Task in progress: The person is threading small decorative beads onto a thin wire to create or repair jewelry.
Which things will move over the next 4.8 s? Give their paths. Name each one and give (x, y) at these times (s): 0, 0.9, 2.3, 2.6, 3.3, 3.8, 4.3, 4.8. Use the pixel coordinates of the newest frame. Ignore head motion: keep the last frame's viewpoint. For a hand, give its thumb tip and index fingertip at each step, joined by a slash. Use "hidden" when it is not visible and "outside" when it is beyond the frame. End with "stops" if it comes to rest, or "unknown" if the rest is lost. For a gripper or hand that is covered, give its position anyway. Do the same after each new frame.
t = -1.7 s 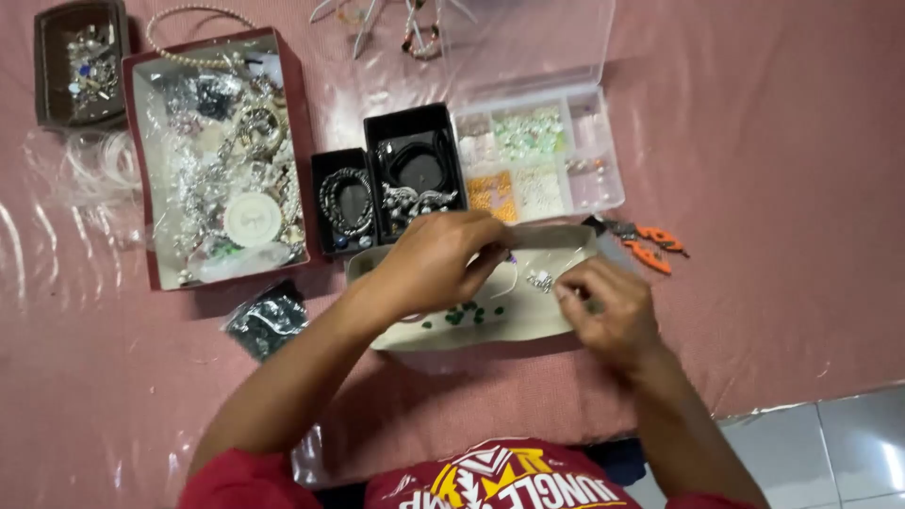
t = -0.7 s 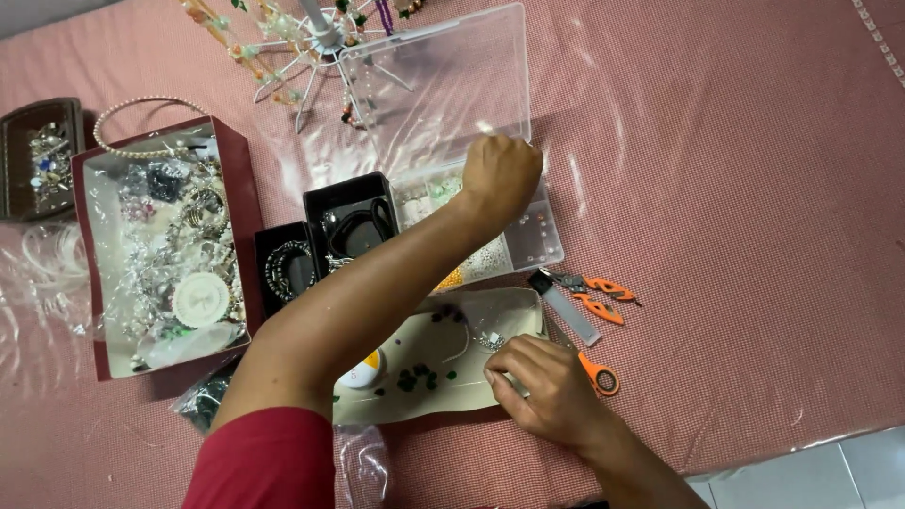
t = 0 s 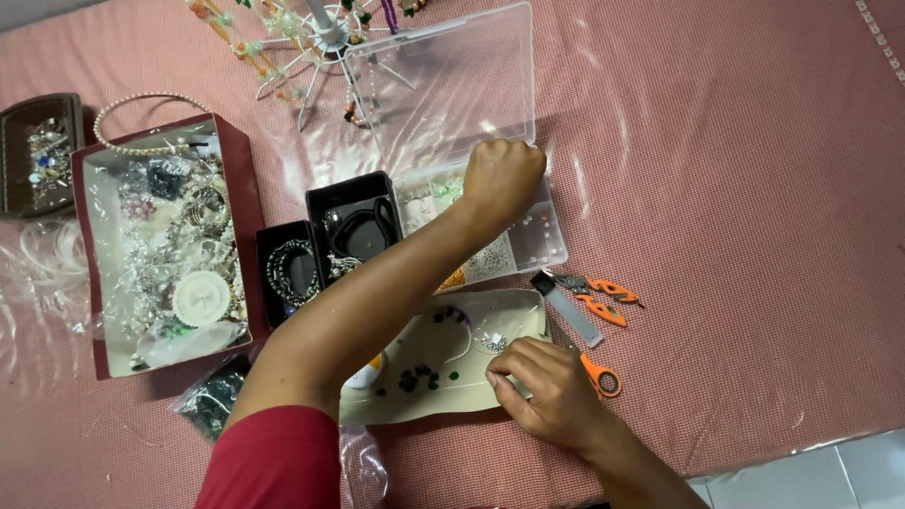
wire strand with purple, green and white beads: (461, 320) (456, 318) (455, 319) (454, 318) (450, 318) (407, 356) (365, 387) (362, 387)
small purple bead: hidden hidden hidden hidden hidden (395, 314) (375, 333) (377, 333)
left hand: (503, 166)/(519, 186) (502, 185)/(511, 186) (492, 158)/(509, 171) (499, 160)/(518, 182) (485, 194)/(478, 207) (385, 317)/(405, 310) (365, 332)/(385, 324) (366, 330)/(387, 320)
right hand: (490, 373)/(493, 375) (505, 352)/(506, 352) (503, 364)/(505, 368) (503, 366)/(505, 368) (507, 361)/(510, 363) (461, 351)/(466, 351) (365, 360)/(376, 360) (352, 358)/(362, 360)

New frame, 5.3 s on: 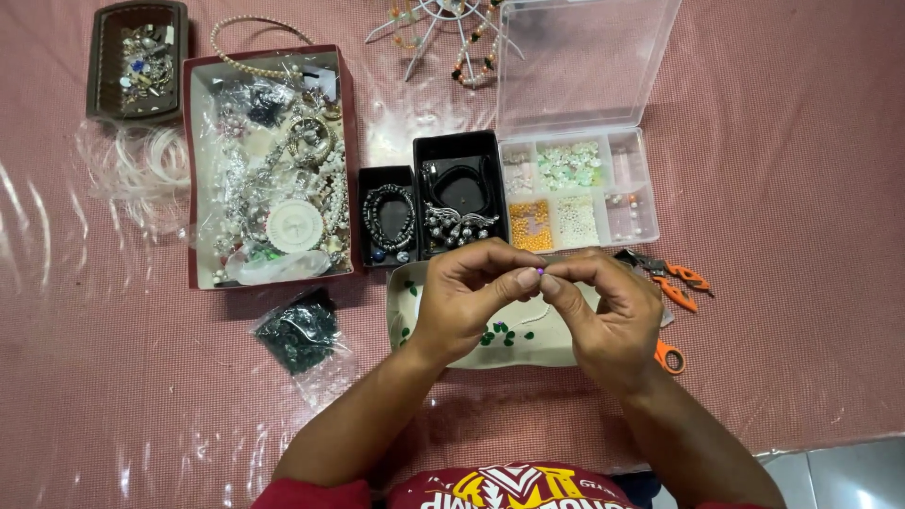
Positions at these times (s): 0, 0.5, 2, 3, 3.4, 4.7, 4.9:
wire strand with purple, green and white beads: (542, 311) (555, 314) (576, 274) (553, 280) stops
left hand: (535, 273)/(540, 264) (552, 269)/(560, 272) (550, 290)/(552, 293) (542, 309)/(544, 306) (540, 312)/(544, 306) (537, 295)/(534, 297) (535, 294)/(533, 296)
right hand: (539, 274)/(542, 277) (548, 285)/(547, 270) (638, 150)/(614, 142) (655, 147)/(651, 170) (650, 145)/(650, 172) (642, 165)/(655, 160) (644, 158)/(650, 148)

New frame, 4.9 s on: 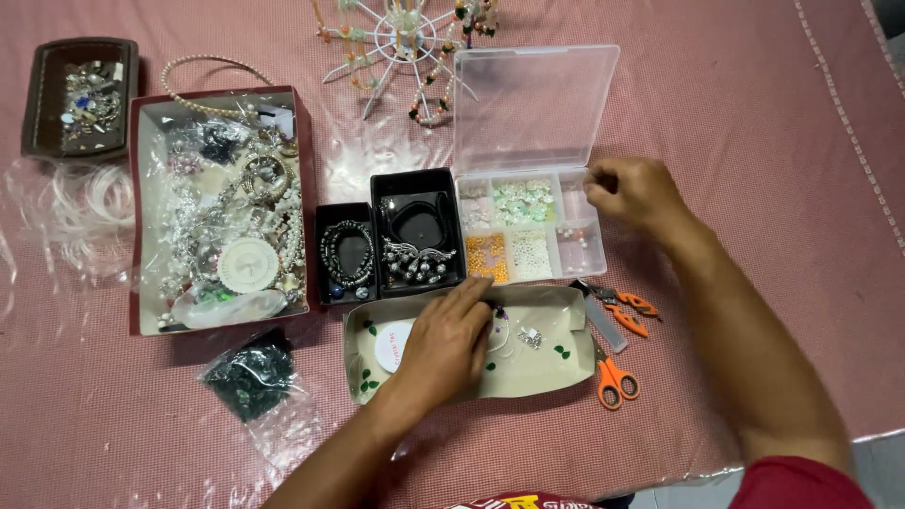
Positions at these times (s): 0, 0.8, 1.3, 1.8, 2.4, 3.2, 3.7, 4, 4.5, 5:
wire strand with purple, green and white beads: (502, 315) (479, 360) (490, 362) (492, 359) (487, 359) stops
left hand: (487, 327)/(486, 329) (480, 322)/(485, 324) (479, 318)/(484, 320) (474, 312)/(474, 299) (469, 314)/(481, 304) (476, 319)/(481, 323) (479, 321)/(483, 325) (467, 310)/(477, 316) stops
right hand: (587, 193)/(592, 183) (482, 337)/(484, 333) (485, 339)/(487, 308) (484, 323)/(486, 319) (483, 320)/(481, 318) (482, 324)/(477, 322) (484, 319)/(478, 319) (491, 326)/(488, 326) (486, 329)/(485, 333) (484, 325)/(483, 325)

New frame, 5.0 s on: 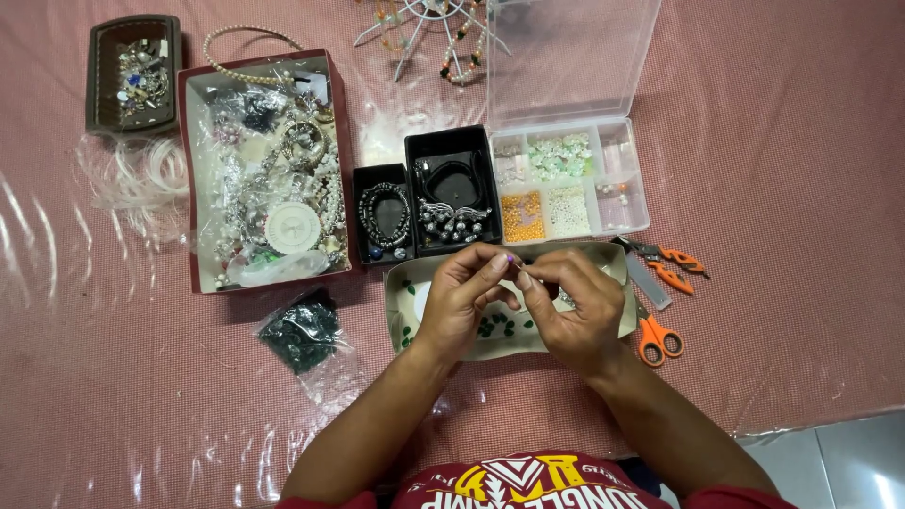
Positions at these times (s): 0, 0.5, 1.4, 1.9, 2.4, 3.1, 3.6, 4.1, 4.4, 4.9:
wire strand with purple, green and white beads: (522, 303) (522, 304) (522, 302) (524, 306) (553, 295) (551, 283) (534, 276) (535, 277) (535, 276) (539, 261)
left hand: (505, 255)/(517, 260) (506, 256)/(518, 261) (506, 255)/(518, 260) (518, 260)/(523, 257) (558, 270)/(565, 263) (536, 263)/(546, 239) (517, 308)/(521, 296) (509, 317)/(509, 313) (510, 309)/(509, 306) (476, 276)/(486, 260)
right hand: (522, 271)/(521, 272) (523, 270)/(522, 271) (520, 268)/(521, 268) (522, 264)/(521, 265) (569, 269)/(565, 246) (637, 241)/(607, 264) (807, 176)/(756, 195) (559, 294)/(558, 279) (554, 287)/(556, 282) (587, 278)/(585, 280)

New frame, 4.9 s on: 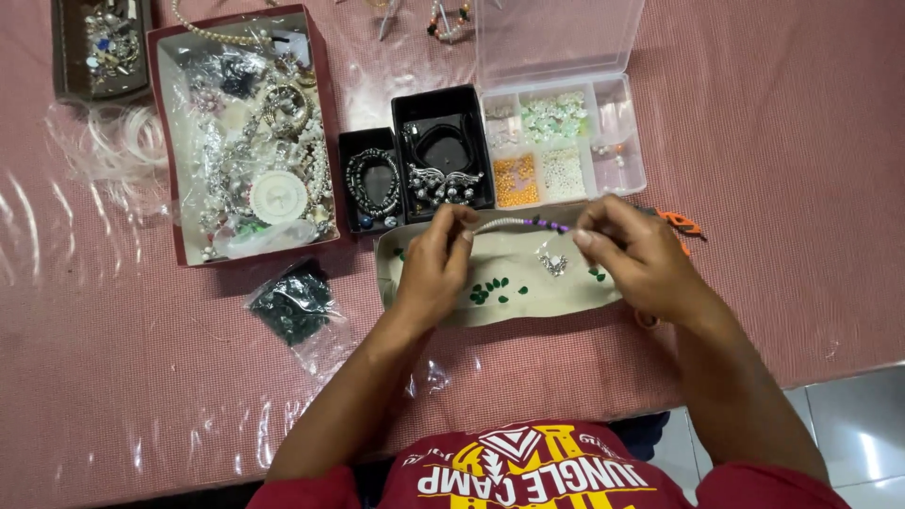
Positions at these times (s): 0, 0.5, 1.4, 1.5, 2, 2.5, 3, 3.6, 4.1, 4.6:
wire strand with purple, green and white beads: (532, 222) (530, 303) (461, 313) (457, 301) (464, 266) (491, 251) (486, 242) (515, 239) (516, 254) (516, 255)
round white spool with orange label: (421, 266) (421, 266) (421, 266) (421, 266) (421, 266) (421, 266) (421, 266) (421, 266) (436, 270) (445, 273)
left hand: (467, 239)/(478, 222) (530, 279)/(538, 265) (527, 284)/(554, 267) (509, 258)/(526, 243) (511, 246)/(527, 238) (438, 273)/(482, 263) (447, 234)/(465, 215) (480, 230)/(507, 204) (479, 267)/(491, 263) (424, 277)/(444, 260)
right hand: (581, 237)/(579, 240) (548, 353)/(556, 355) (479, 247)/(482, 250) (489, 251)/(496, 255) (507, 236)/(507, 249) (604, 162)/(598, 155) (645, 203)/(642, 197) (629, 187)/(613, 194) (632, 176)/(602, 200) (666, 171)/(621, 198)

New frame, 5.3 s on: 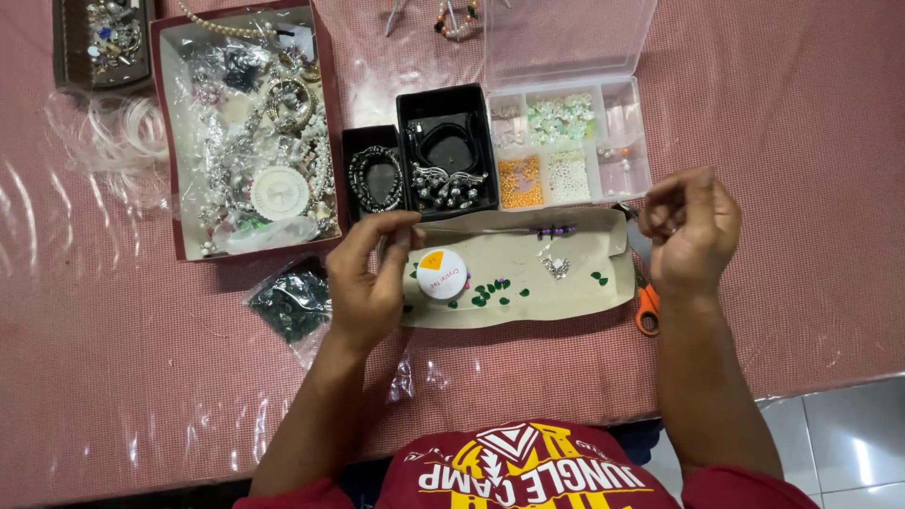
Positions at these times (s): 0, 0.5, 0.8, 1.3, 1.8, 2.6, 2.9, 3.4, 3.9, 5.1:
wire strand with purple, green and white beads: (540, 232) (542, 234) (532, 237) (520, 236) (529, 237) (534, 248) (546, 234) stops
left hand: (400, 240)/(417, 222) (432, 250)/(437, 228) (524, 277)/(520, 232) (504, 249)/(508, 257) (498, 243)/(505, 230) (530, 267)/(528, 265) (531, 266)/(525, 266) (562, 171)/(565, 176) (562, 170)/(563, 177) (529, 207)/(543, 193)
right hand: (705, 170)/(663, 200) (600, 185)/(578, 208) (542, 193)/(527, 225) (526, 245)/(530, 250) (538, 252)/(541, 260) (532, 275)/(521, 240) (539, 267)/(534, 264) (552, 262)/(551, 262) (566, 258)/(564, 260) (581, 218)/(579, 219)

